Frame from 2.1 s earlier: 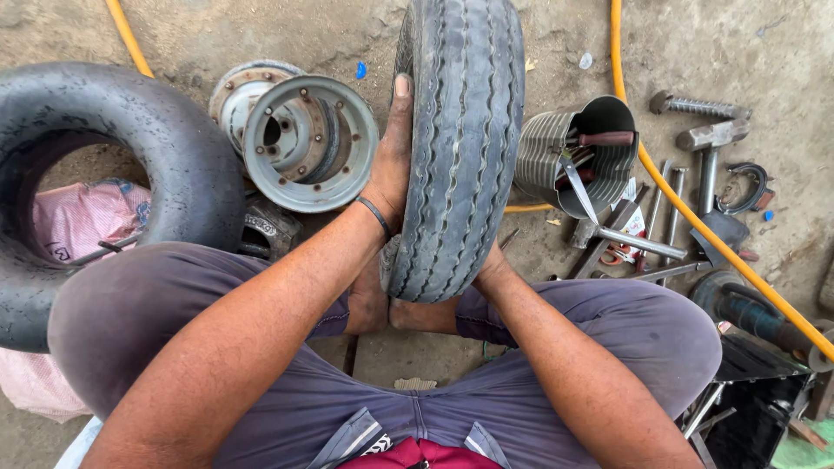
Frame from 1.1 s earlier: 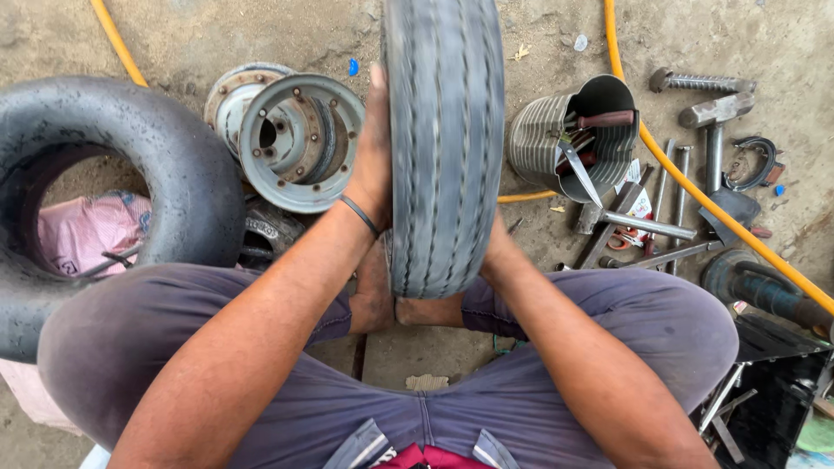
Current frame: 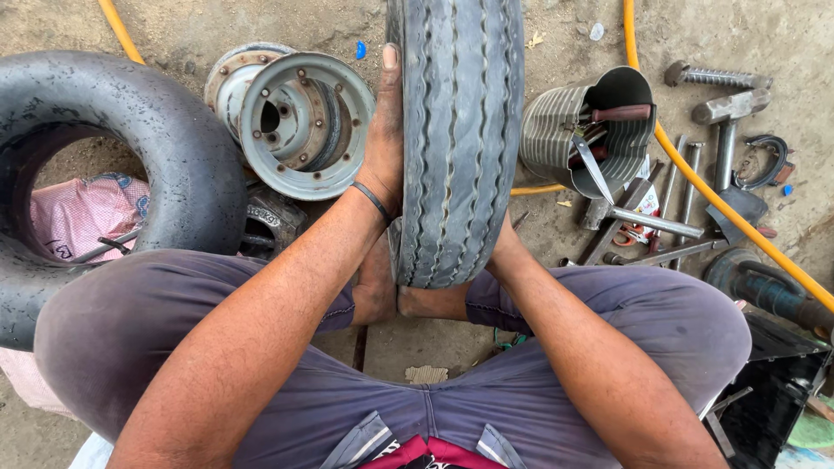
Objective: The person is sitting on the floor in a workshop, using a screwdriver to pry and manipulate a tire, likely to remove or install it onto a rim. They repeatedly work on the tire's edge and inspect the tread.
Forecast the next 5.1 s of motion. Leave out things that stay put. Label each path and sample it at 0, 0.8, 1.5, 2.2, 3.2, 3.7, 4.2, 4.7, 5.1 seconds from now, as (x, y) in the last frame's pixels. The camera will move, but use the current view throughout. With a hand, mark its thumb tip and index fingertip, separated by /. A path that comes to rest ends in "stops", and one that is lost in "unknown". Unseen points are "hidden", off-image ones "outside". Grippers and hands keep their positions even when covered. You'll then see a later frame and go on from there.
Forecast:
worn gray treaded tire: (456, 126) (458, 129) (450, 149) (448, 129) (447, 136) (454, 136) (457, 139) (460, 144) (464, 149)
left hand: (379, 58)/(451, 60) (366, 49)/(449, 68) (373, 72)/(447, 70) (373, 62)/(453, 66) (364, 48)/(445, 54) (376, 74)/(448, 74) (378, 79)/(446, 79) (383, 87)/(441, 83) (378, 92)/(436, 94)
right hand: (463, 180)/(446, 164) (504, 139)/(463, 127) (467, 169)/(453, 156) (448, 196)/(448, 166) (499, 156)/(460, 147) (480, 170)/(459, 149) (470, 184)/(457, 165) (466, 184)/(465, 159) (494, 171)/(468, 156)

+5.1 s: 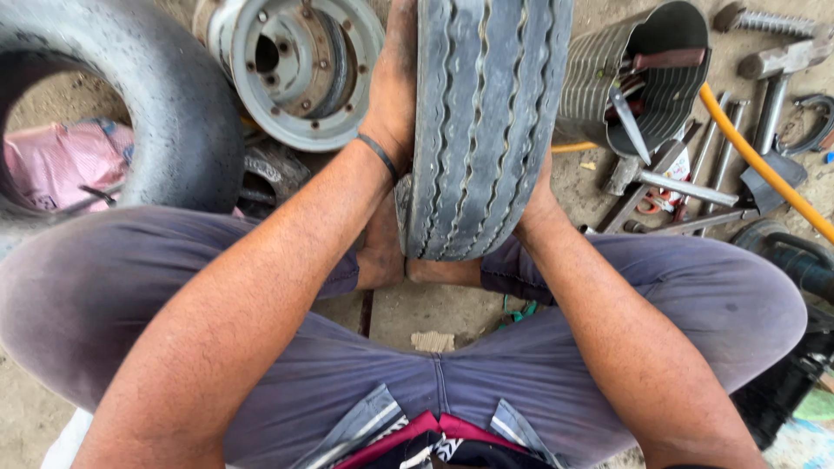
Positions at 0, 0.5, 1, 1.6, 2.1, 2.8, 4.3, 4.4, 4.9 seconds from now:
worn gray treaded tire: (487, 91) (478, 82) (473, 73) (474, 69) (479, 71) (482, 77) (484, 79) (489, 72) (487, 85)
left hand: (393, 14)/(458, 23) outside outside outside outside outside outside outside (396, 2)/(475, 9)
right hand: (519, 119)/(490, 102) (517, 117)/(488, 99) (489, 124)/(481, 98) (500, 125)/(490, 96) (524, 121)/(495, 103) (489, 158)/(480, 130) (561, 103)/(499, 93) (553, 107)/(498, 94) (514, 143)/(482, 117)

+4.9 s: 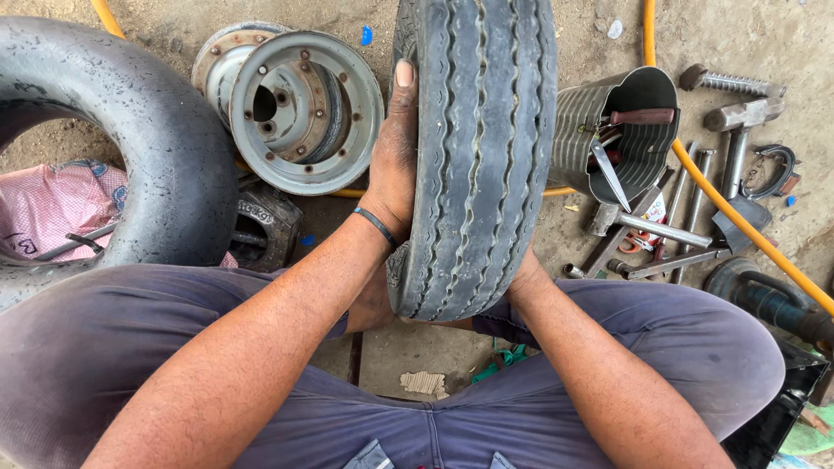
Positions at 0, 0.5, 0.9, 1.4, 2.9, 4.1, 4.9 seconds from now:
worn gray treaded tire: (477, 143) (469, 141) (466, 137) (464, 143) (465, 140) (455, 145) (456, 144)
left hand: (395, 75)/(466, 78) (384, 46)/(462, 58) (384, 61)/(468, 66) (383, 77)/(464, 80) (385, 72)/(457, 73) (378, 67)/(452, 72) (379, 75)/(454, 81)
right hand: (502, 195)/(472, 168) (530, 170)/(484, 155) (534, 164)/(472, 149) (496, 186)/(481, 157) (531, 168)/(474, 148) (523, 165)/(455, 153) (516, 168)/(464, 150)

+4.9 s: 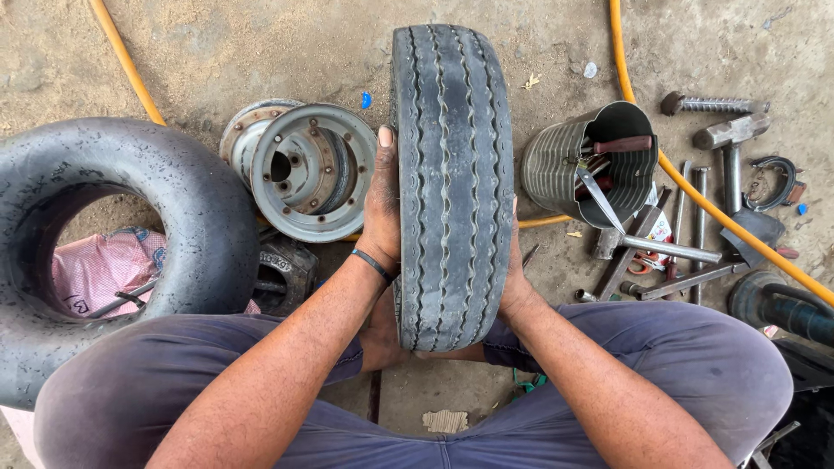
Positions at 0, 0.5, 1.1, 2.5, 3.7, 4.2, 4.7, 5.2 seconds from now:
worn gray treaded tire: (452, 186) (452, 189) (453, 186) (463, 176) (461, 173) (462, 176) (461, 178) (436, 180)
left hand: (376, 136)/(444, 133) (376, 134)/(442, 133) (375, 133)/(442, 133) (386, 140)/(449, 136) (385, 139)/(450, 135) (386, 138)/(450, 135) (387, 138)/(452, 136) (362, 109)/(437, 110)
right hand: (511, 203)/(462, 191) (514, 203)/(457, 193) (516, 200)/(460, 190) (483, 223)/(462, 203) (468, 237)/(473, 208) (474, 227)/(464, 206) (480, 220)/(470, 199) (539, 157)/(523, 163)

